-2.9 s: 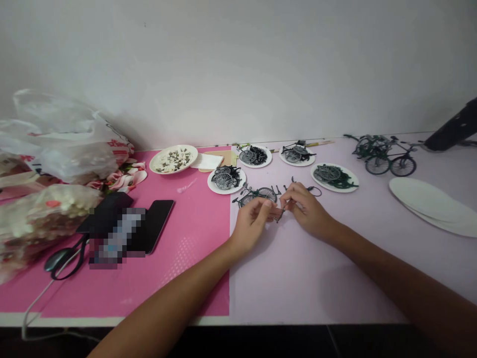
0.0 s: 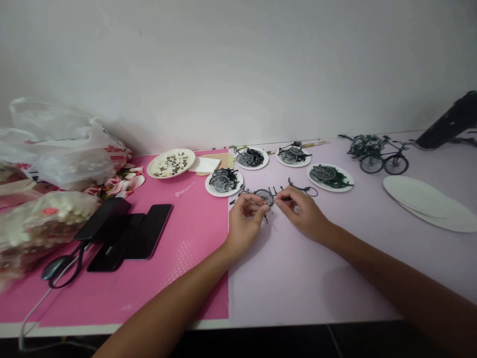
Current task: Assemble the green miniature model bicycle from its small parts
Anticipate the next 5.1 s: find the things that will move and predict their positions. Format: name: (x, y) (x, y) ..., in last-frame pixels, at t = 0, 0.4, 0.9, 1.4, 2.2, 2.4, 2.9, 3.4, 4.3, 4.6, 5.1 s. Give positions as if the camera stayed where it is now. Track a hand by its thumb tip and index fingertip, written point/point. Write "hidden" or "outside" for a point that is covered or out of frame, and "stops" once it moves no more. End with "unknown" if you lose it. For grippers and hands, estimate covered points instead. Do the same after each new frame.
small thin screwdriver: (282, 199) (282, 202) (282, 203) stops
left hand: (271, 206)/(258, 203) (272, 205)/(259, 202) (272, 205)/(258, 202) (271, 207)/(259, 204) (272, 208)/(259, 203) (271, 206)/(258, 202) (272, 209)/(261, 204) (272, 209)/(263, 205) (259, 188)/(256, 194) (239, 187)/(234, 198) (249, 202)/(232, 211)
right hand: (276, 202)/(276, 205) (275, 203)/(276, 205) (274, 205)/(276, 207) (273, 205)/(277, 208) (276, 209)/(278, 209) (276, 207)/(277, 209) (276, 204)/(282, 216) (277, 203)/(282, 216) (271, 215)/(272, 213) (274, 208)/(274, 206) (273, 209)/(272, 207)

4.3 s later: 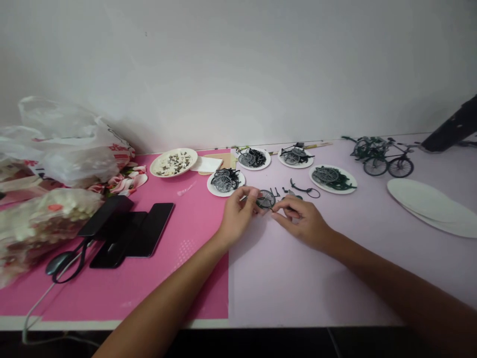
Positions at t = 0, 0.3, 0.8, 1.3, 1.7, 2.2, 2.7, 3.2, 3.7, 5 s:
green miniature bicycle frame with wheel: (260, 200) (260, 200) (255, 203) (256, 203) (255, 202) (252, 197) (244, 188) (247, 188) (249, 190) (254, 190)
small black bicycle strut part: (268, 213) (268, 211) (267, 210) (268, 208) (269, 209) (271, 199) (268, 198) (268, 199) (268, 201) (269, 207)
left hand: (261, 189)/(257, 194) (241, 187)/(235, 198) (250, 202)/(234, 211) (258, 202)/(242, 213) (260, 194)/(256, 208) (271, 203)/(263, 202) (262, 201)/(258, 195) (264, 204)/(260, 199) (266, 205)/(262, 199) (266, 209)/(269, 198)
right hand: (272, 216)/(273, 213) (276, 209)/(276, 207) (274, 210)/(274, 208) (274, 209)/(274, 207) (275, 207)/(275, 205) (277, 205)/(277, 203) (275, 206)/(277, 205) (274, 208)/(276, 206) (275, 209)/(277, 208) (274, 212)/(274, 211)

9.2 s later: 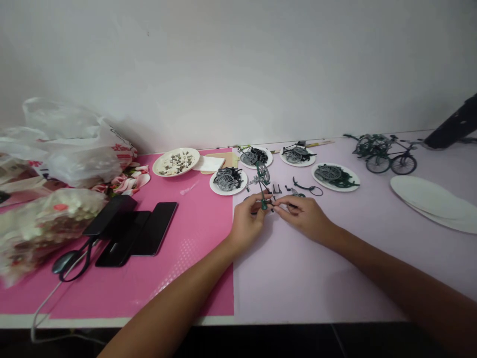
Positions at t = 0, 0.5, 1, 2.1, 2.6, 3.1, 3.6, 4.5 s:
right hand: (276, 209)/(273, 208) (276, 209)/(275, 208) (277, 209)/(275, 208) (276, 211)/(273, 210) (279, 208)/(277, 204) (283, 205)/(281, 206) stops

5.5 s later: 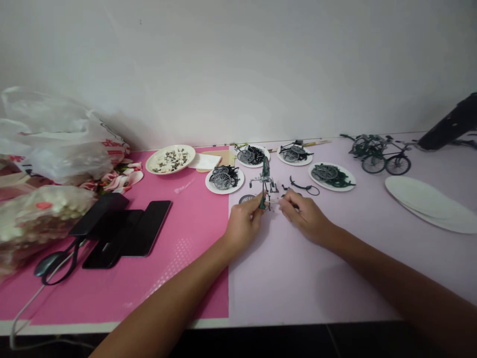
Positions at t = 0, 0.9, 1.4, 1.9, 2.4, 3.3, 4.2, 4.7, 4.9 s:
left hand: (260, 209)/(272, 202) (265, 201)/(263, 190) (269, 201)/(266, 191) stops
right hand: (279, 202)/(290, 214) (284, 196)/(290, 202) (283, 195)/(290, 200) (284, 195)/(290, 199) (282, 195)/(288, 200) (282, 193)/(291, 200) (282, 193)/(290, 200) (281, 195)/(285, 197) (281, 195)/(285, 198)

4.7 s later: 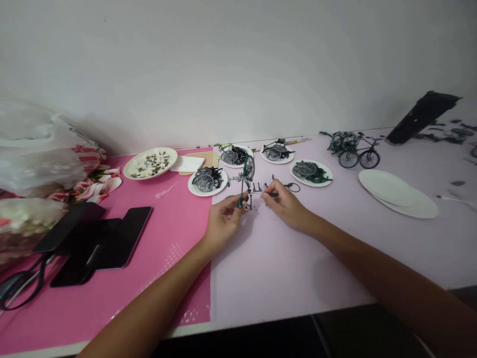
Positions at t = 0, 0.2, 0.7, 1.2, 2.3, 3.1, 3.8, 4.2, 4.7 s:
small thin screwdriver: (265, 193) (264, 193) (265, 194) (264, 192) (264, 192) (264, 192) (285, 169) (293, 178) (289, 183)
left hand: (249, 201)/(248, 193) (249, 202)/(248, 193) (250, 203)/(249, 193) (248, 204)/(249, 193) (249, 201)/(248, 195) (250, 204)/(250, 195) (243, 195)/(241, 194) (240, 198)/(234, 201) (244, 201)/(230, 203)
right hand: (261, 195)/(266, 196) (261, 195)/(266, 197) (262, 192)/(272, 203) (262, 193)/(266, 198) (262, 191)/(268, 201) (262, 191)/(273, 204) (287, 165)/(287, 180) (279, 177)/(283, 182) (272, 186)/(281, 191)

